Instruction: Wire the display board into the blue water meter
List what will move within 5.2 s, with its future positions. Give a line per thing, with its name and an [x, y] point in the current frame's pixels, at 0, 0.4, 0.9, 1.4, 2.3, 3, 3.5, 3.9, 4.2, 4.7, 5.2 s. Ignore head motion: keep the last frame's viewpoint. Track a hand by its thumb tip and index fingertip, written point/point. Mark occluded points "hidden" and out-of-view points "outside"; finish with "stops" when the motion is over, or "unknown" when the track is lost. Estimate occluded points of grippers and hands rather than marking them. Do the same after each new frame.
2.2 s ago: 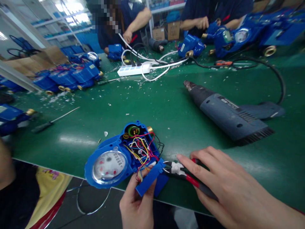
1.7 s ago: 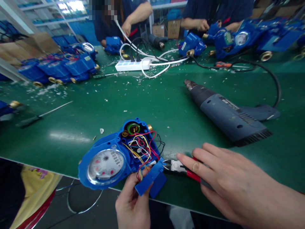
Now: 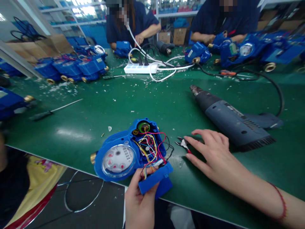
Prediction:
blue display board housing with flip lid: [156, 179] [155, 180] [155, 180] [162, 174] [168, 168] stops
red-handled cutting pliers: [187, 146] [192, 146] [192, 146] [192, 146] [192, 156] [190, 154] [189, 155] [191, 156] [192, 156] stops
left hand: [155, 174]/[153, 171] [157, 177]/[156, 173] [156, 181]/[154, 172] [167, 179]/[163, 164] [168, 163]/[167, 153] [166, 164]/[167, 154] [169, 167]/[165, 154] [166, 165]/[168, 155] stops
right hand: [189, 152]/[186, 142] [156, 174]/[165, 168] [157, 167]/[166, 173] [194, 160]/[197, 137] [220, 168]/[193, 146] [213, 161]/[191, 145] [212, 159]/[192, 147] [213, 162]/[192, 148] [212, 163]/[191, 147] [211, 162]/[189, 146] [215, 162]/[190, 143]

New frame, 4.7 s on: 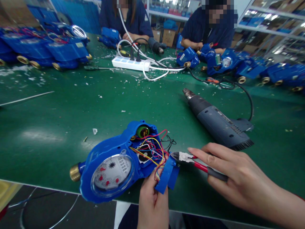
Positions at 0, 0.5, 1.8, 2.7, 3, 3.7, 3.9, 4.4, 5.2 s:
blue display board housing with flip lid: [166, 174] [166, 174] [167, 173] [166, 176] [166, 175] [165, 176] [163, 180] [153, 203] outside
red-handled cutting pliers: [193, 160] [193, 159] [198, 153] [194, 155] [193, 155] [196, 151] [192, 145] [176, 157] [173, 169]
left hand: [163, 171]/[162, 158] [163, 171]/[164, 160] [166, 172]/[164, 160] [164, 171]/[165, 161] [165, 171]/[164, 161] [164, 172]/[164, 160] [162, 178]/[160, 163] [148, 204]/[151, 186] outside/[108, 214]
right hand: [209, 166]/[189, 151] [213, 166]/[190, 148] [212, 160]/[196, 141] [207, 154]/[185, 144] [207, 153]/[185, 146] [205, 155]/[190, 148] [184, 158]/[183, 157] [159, 188]/[164, 168] [153, 201]/[153, 169]

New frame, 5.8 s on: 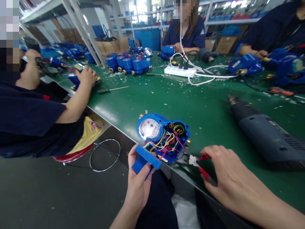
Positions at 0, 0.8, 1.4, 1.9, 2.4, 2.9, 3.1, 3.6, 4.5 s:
red-handled cutting pliers: [200, 163] [183, 173] [182, 172] [183, 173] [184, 173] [186, 172] [189, 168] [185, 170] [178, 167]
left hand: [148, 162]/[140, 148] [150, 160]/[144, 150] [152, 160]/[144, 151] [151, 160]/[142, 150] [152, 159]/[144, 149] [153, 158]/[147, 149] [152, 159]/[147, 149] [149, 159]/[149, 150] [151, 159]/[149, 152]
right hand: [207, 171]/[200, 157] [196, 179]/[182, 161] [193, 186]/[182, 157] [196, 191]/[182, 157] [191, 187]/[181, 157] [193, 174]/[183, 159] [197, 178]/[186, 158] [192, 169]/[182, 159] [192, 167]/[178, 160]

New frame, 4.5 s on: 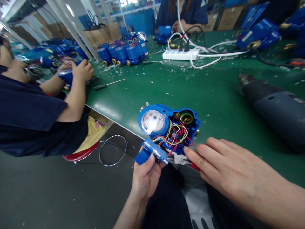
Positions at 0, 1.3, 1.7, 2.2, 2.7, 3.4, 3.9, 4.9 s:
blue display board housing with flip lid: [153, 151] [156, 154] [158, 154] [157, 154] [159, 160] [172, 165] [187, 163] [210, 165]
red-handled cutting pliers: [188, 161] [179, 176] [178, 178] [177, 183] [223, 120] [215, 123] stops
left hand: [157, 154]/[153, 146] [157, 156]/[159, 151] [162, 158]/[161, 149] [159, 157]/[157, 149] [153, 166]/[154, 149] [175, 214]/[163, 151] [216, 215]/[170, 155] [206, 169]/[193, 152]
right hand: [204, 159]/[187, 152] [184, 171]/[171, 157] [184, 172]/[173, 162] [182, 169]/[172, 164] [211, 128]/[219, 117] [197, 172]/[186, 166] [231, 185]/[235, 200] [249, 186]/[230, 172]

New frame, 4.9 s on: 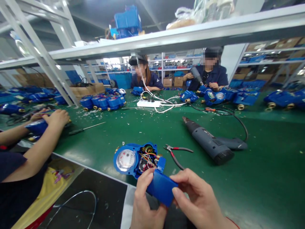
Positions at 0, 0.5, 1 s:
blue display board housing with flip lid: [161, 183] [165, 180] [159, 152]
right hand: [173, 187]/[170, 184] [182, 184]/[176, 184] [241, 148]/[230, 139]

